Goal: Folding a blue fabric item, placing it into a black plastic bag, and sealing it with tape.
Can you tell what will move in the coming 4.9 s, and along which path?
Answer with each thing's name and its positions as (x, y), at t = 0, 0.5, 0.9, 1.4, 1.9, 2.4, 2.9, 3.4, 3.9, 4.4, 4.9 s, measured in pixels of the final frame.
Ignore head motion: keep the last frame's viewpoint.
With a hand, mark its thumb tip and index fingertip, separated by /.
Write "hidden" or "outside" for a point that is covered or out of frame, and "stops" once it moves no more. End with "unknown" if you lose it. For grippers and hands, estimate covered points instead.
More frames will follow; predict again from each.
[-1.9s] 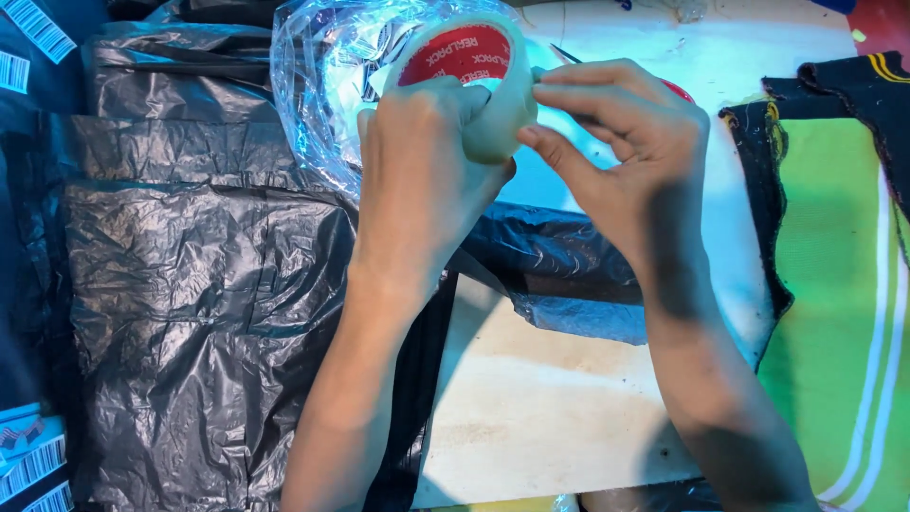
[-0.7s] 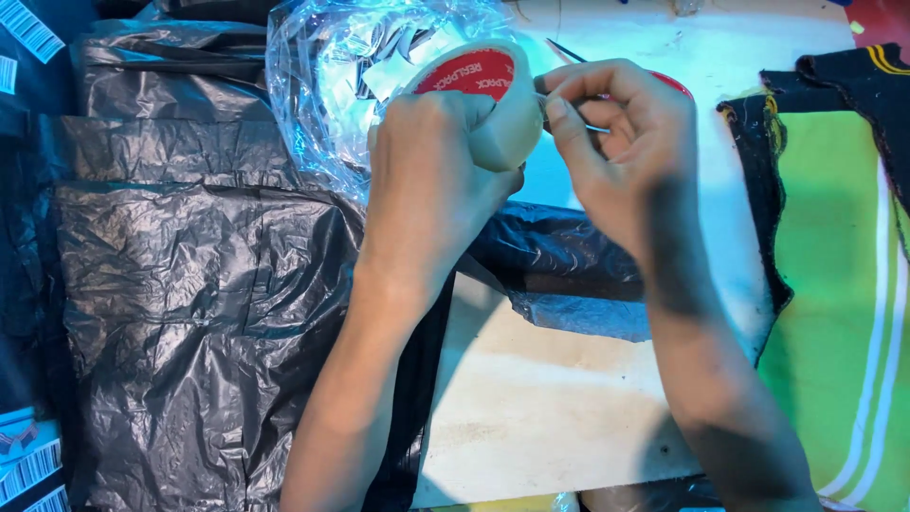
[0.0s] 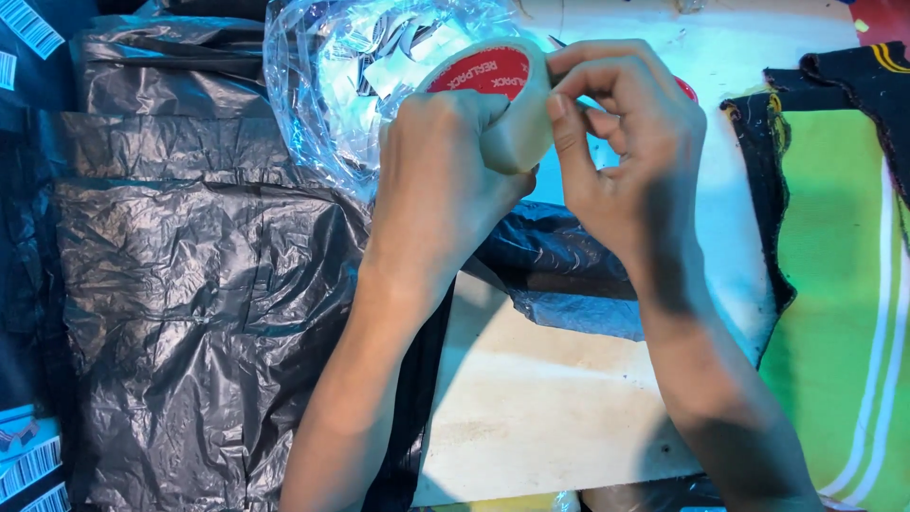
roll of clear tape with red core: (486, 102) (505, 108) (506, 113) (511, 116) (511, 119) (565, 146) (557, 140) (544, 151) (539, 153) (537, 158) (528, 153)
red-handled scissors: (677, 90) (677, 90) (677, 90) (677, 90) (677, 90) (677, 90) (677, 90) (677, 90) (677, 90) (635, 103) (690, 148)
left hand: (526, 169)/(510, 151) (533, 185)/(506, 146) (550, 183)/(467, 176) (532, 202)/(470, 203) (538, 213)/(491, 152) (569, 209)/(589, 63) (570, 180)/(555, 96) (558, 212)/(595, 151) (551, 211)/(590, 105) (548, 160)/(576, 103) (541, 161)/(553, 92)
right hand: (551, 99)/(559, 90) (601, 54)/(599, 51) (626, 74)/(628, 82) (649, 64)/(628, 87) (664, 58)/(663, 73) (643, 73)/(647, 78) (612, 67)/(611, 76) (587, 88)/(590, 96) (636, 59)/(622, 50) (629, 119)/(656, 71) (674, 186)/(687, 129)

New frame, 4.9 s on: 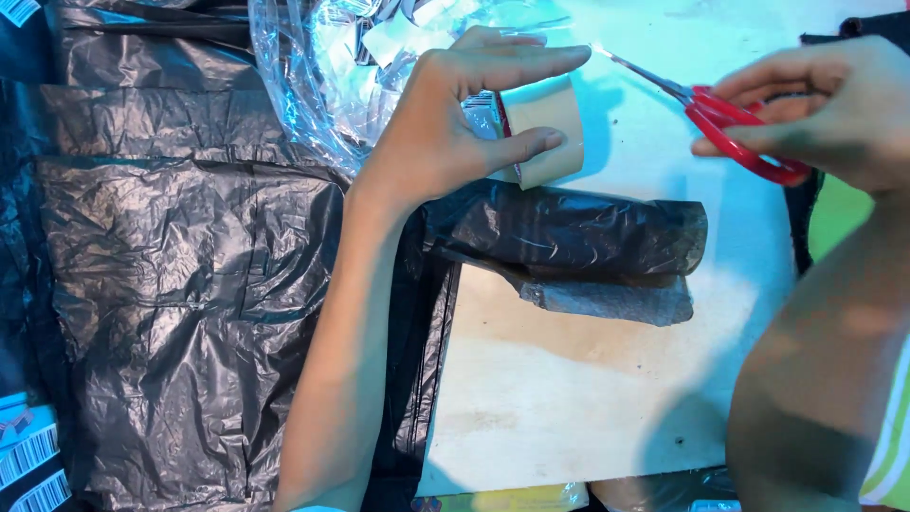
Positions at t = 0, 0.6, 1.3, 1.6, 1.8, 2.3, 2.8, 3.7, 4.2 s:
roll of clear tape with red core: (542, 128) (541, 131) (547, 146) (549, 148) (550, 148) (548, 146) (556, 136) stops
red-handled scissors: (722, 122) (740, 144) (678, 139) (684, 123) (690, 120) (720, 124) (723, 95) (687, 107) (687, 107)
cut strip of clear tape: hidden hidden (561, 73) (563, 74) (566, 75) (565, 47) (576, 53) hidden hidden
left hand: (556, 137)/(572, 58) (557, 151)/(571, 59) (560, 172)/(593, 103) (559, 169)/(595, 101) (562, 169)/(597, 98) (560, 168)/(594, 67) (575, 153)/(612, 75) (568, 151)/(583, 34) (567, 165)/(576, 34)
right hand: (701, 165)/(716, 102) (754, 183)/(736, 111) (650, 177)/(668, 103) (662, 155)/(680, 82) (673, 159)/(688, 73) (718, 160)/(704, 82) (708, 118)/(736, 84) (638, 73)/(669, 49) (586, 151)/(529, 85)

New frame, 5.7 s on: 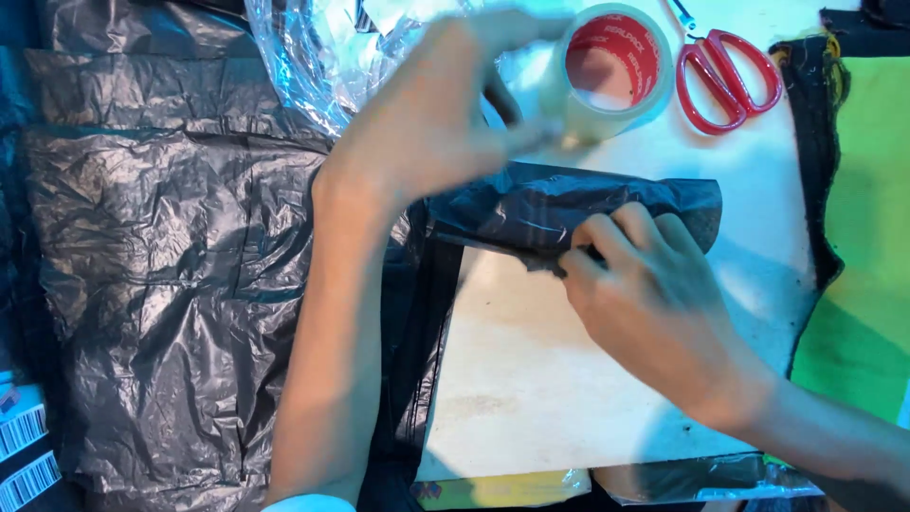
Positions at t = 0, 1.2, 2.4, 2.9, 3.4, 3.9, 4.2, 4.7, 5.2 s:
rolled black plastic bag package: (574, 216) (567, 193) (596, 211) (583, 197) (577, 189) (574, 187) (573, 191) (577, 197) (577, 199)
cut strip of clear tape: hidden hidden (606, 51) (612, 46) (586, 45) (580, 30) (570, 34) hidden hidden
left hand: (563, 125)/(573, 19) (503, 165)/(568, 102) (547, 148)/(590, 73) (534, 161)/(626, 34) (553, 216)/(609, 49) (538, 155)/(604, 25) (528, 167)/(591, 35) (521, 157)/(585, 18) (513, 154)/(583, 20)
right hand: (575, 262)/(581, 277) (585, 201)/(601, 185) (568, 295)/(583, 283) (590, 244)/(602, 236) (601, 214)/(611, 213) (595, 186)/(612, 174) (593, 188)/(603, 176) (590, 191)/(598, 173) (595, 205)/(575, 171)

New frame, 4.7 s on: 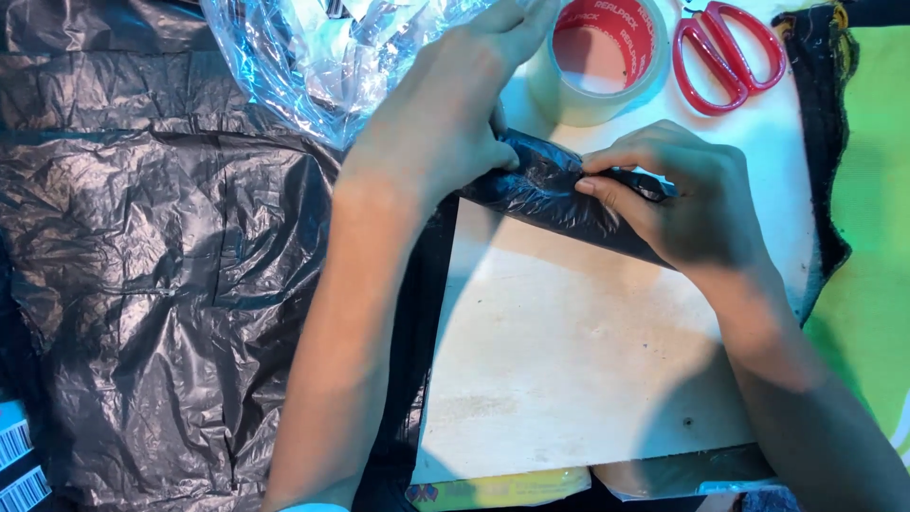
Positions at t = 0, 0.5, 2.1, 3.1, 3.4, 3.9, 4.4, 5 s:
cut strip of clear tape: hidden hidden (597, 24) (577, 89) (571, 109) (570, 124) (552, 152) (543, 154)
left hand: (505, 147)/outside (497, 144)/outside (523, 142)/(618, 45) (549, 144)/(557, 137) (540, 140)/(533, 122) (544, 143)/(538, 122) (546, 138)/(526, 128) (542, 127)/(525, 128)
right hand: (579, 181)/(587, 162) (585, 195)/(563, 161) (613, 19)/(619, 23) outside (602, 116)/(598, 100) (595, 183)/(574, 127) (571, 166)/(565, 152) (550, 173)/(562, 148)

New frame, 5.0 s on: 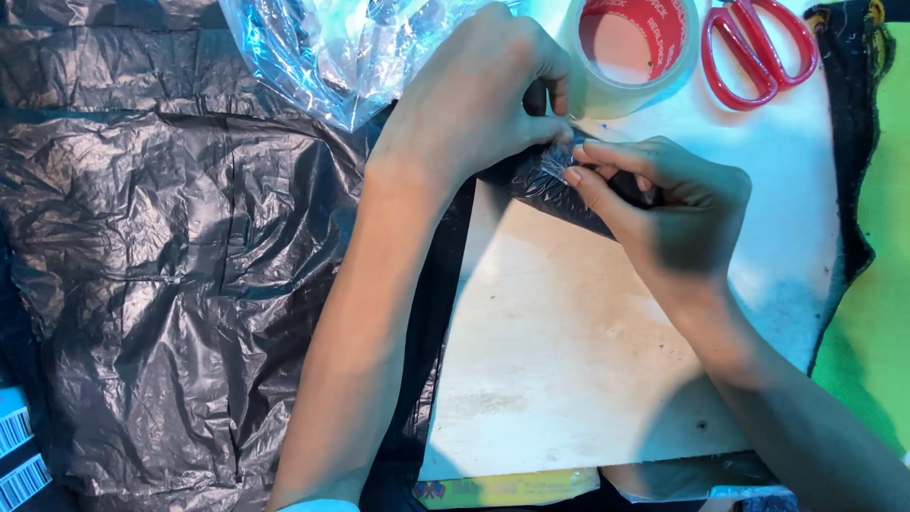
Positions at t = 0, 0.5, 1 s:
left hand: (565, 119)/(548, 119) (548, 141)/(551, 85) (540, 136)/(542, 130)
right hand: (572, 167)/(587, 141) (565, 170)/(600, 123) (564, 165)/(625, 118)

